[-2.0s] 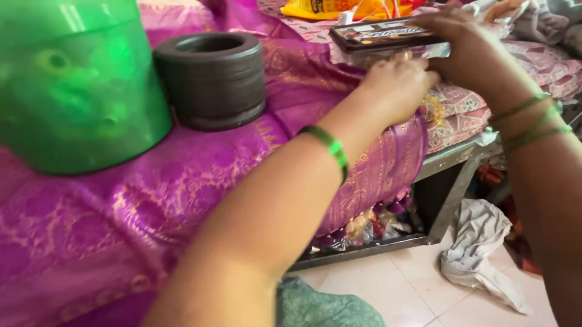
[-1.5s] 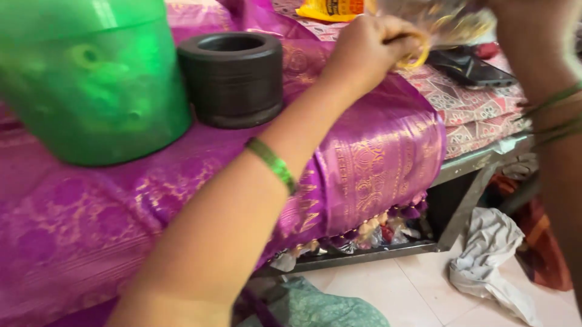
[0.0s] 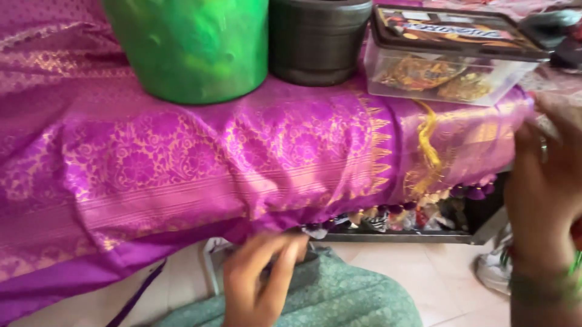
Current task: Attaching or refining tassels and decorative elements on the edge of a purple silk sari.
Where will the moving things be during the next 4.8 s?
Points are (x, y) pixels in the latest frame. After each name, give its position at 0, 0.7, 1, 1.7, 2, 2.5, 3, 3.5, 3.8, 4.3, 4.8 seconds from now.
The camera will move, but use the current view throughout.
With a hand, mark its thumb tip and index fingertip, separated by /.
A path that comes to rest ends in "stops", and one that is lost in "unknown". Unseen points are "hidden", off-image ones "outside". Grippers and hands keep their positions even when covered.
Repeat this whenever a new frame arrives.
blue plastic comb: hidden outside outside outside outside outside outside (376, 254) (362, 245) (359, 278) (353, 245)
dark purple tassel thread bunch: hidden hidden (313, 271) (316, 259) (314, 256) (310, 263) (297, 260) (294, 256) (302, 270) (307, 264) (291, 273)
purple silk sari with gold border: (246, 163) (246, 160) (247, 170) (251, 160) (251, 159) (239, 181) (243, 166) (243, 156) (250, 159) (253, 161) (245, 161)
left hand: (298, 251)/(303, 242) (306, 235)/(298, 216) (306, 234)/(301, 219) (312, 245)/(323, 248) (310, 252)/(319, 251) (311, 231)/(305, 213) (312, 226)/(311, 222) (307, 219)/(311, 216) (312, 226)/(316, 232) (311, 230)/(313, 234) (309, 230)/(310, 238)
right hand: (508, 135)/(522, 117) (366, 272)/(360, 263) (337, 275)/(318, 270) (319, 303)/(319, 294) (327, 234)/(314, 238) (316, 285)/(316, 279) outside (407, 260)/(404, 250) (376, 251)/(353, 239) (373, 269)/(354, 274) (363, 254)/(354, 250)

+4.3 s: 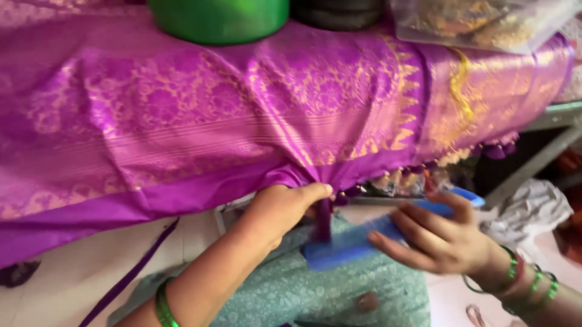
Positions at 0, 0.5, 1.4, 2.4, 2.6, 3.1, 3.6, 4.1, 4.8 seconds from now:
blue plastic comb: (382, 231) (373, 201) (339, 300) stops
dark purple tassel thread bunch: (323, 221) (306, 229) (331, 235) (344, 227) (325, 238) (317, 219) (313, 238) (324, 206) (320, 233)
left hand: (328, 188)/(329, 192) (325, 188)/(325, 196) (338, 229)/(336, 227) (318, 212)/(328, 196) (327, 207)/(334, 201) (309, 205)/(310, 198) (282, 203)/(290, 202) (327, 209)/(322, 205) (322, 215)/(317, 211)
right hand: (391, 226)/(373, 230) (380, 212)/(374, 206) (340, 195)/(330, 181) (354, 245)/(346, 262) (321, 263)/(315, 278) (319, 188)/(309, 190) (324, 211)/(315, 219) (335, 189)/(321, 176) (331, 199)/(326, 205)

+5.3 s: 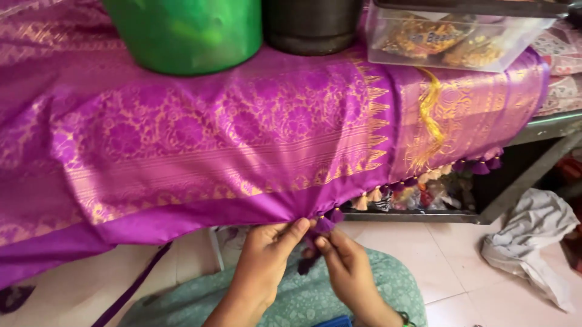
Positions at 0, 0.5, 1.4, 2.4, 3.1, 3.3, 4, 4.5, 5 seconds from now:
dark purple tassel thread bunch: (309, 254) (302, 249) (305, 244) (311, 241) (306, 242) (312, 239) (303, 254) (295, 265) (278, 283)
left hand: (304, 223)/(314, 223) (308, 222)/(311, 220) (303, 220)/(314, 225) (309, 223)/(318, 227) (303, 218)/(313, 223) (308, 221)/(319, 227) (311, 222)/(323, 228) (316, 232)/(321, 235) (310, 231)/(313, 235)
right hand: (319, 242)/(311, 236) (430, 183)/(435, 176) (501, 268)/(486, 255) (325, 261)/(327, 249) (444, 255)/(425, 268) (433, 258)/(420, 251) (314, 279)/(323, 245) (337, 238)/(327, 229) (316, 233)/(300, 222)

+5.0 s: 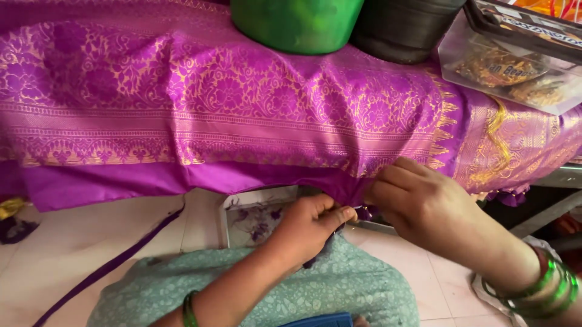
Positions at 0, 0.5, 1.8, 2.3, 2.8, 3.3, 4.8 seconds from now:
dark purple tassel thread bunch: (314, 256) hidden hidden (325, 245) (328, 241) (331, 238) (339, 231)
left hand: (352, 214)/(352, 218) (342, 211)/(340, 201) (341, 215)/(339, 205) (340, 218)/(341, 212) (337, 220)/(337, 210) (344, 218)/(340, 214) (339, 200)/(333, 206)
right hand: (375, 210)/(364, 198) (352, 193)/(344, 186) (352, 196)/(345, 187) (373, 236)/(364, 229) (347, 204)/(336, 196) (355, 213)/(351, 210) (357, 213)/(353, 214)

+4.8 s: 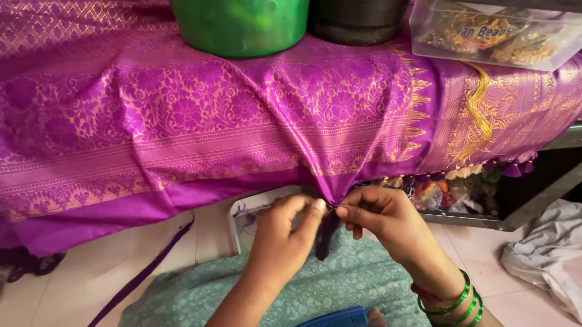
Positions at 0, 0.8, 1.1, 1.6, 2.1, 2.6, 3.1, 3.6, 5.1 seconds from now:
dark purple tassel thread bunch: (326, 234) (324, 233) (324, 231) (325, 224) (330, 225) (332, 226) (335, 228) hidden (337, 223)
purple silk sari with gold border: (277, 118) (277, 120) (278, 118) (278, 117) (278, 117) (284, 115) stops
single thin gold thread: (330, 208) (330, 208) (329, 207) (331, 202) (331, 204) (336, 211) (349, 208) hidden hidden
left hand: (318, 202)/(316, 209) (318, 198)/(310, 212) (316, 197)/(323, 213) (323, 207)/(318, 202) (330, 211)/(328, 213) (337, 226)/(329, 223) (342, 212)/(343, 206) (335, 213)/(332, 213) (327, 215)/(343, 184)
right hand: (343, 212)/(340, 213) (342, 212)/(341, 212) (341, 212)/(340, 211) (342, 210)/(340, 205) (341, 205)/(344, 200) (356, 204)/(356, 195) (359, 216)/(360, 210) (346, 211)/(344, 197) (350, 215)/(346, 208)

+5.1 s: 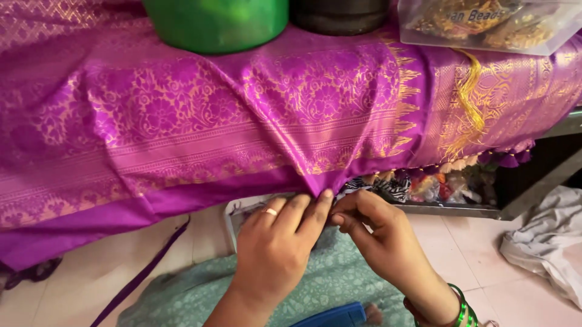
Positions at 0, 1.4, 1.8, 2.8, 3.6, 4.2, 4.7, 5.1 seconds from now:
black-handled scissors: hidden hidden hidden hidden outside outside outside (420, 292)
dark purple tassel thread bunch: (326, 231) (297, 232) (315, 250) (325, 242) (314, 250) (316, 257) (318, 262) (321, 266)
purple silk sari with gold border: (268, 116) (257, 120) (262, 120) (262, 121) (263, 121) (287, 146) (265, 131) (266, 131)
single thin gold thread: hidden hidden (309, 205) (326, 215) (324, 217) (323, 219) (323, 217) (319, 220)
left hand: (314, 224)/(328, 190) (324, 219)/(322, 212) (314, 218)/(310, 218) (313, 214)/(310, 216) (318, 228)/(314, 222) (322, 231)/(318, 228) (312, 223)/(312, 226) (307, 224)/(305, 231)
right hand: (340, 220)/(335, 212) (340, 216)/(335, 206) (326, 224)/(318, 211) (344, 216)/(349, 215) (340, 236)/(338, 229) outside outside outside/(443, 314)

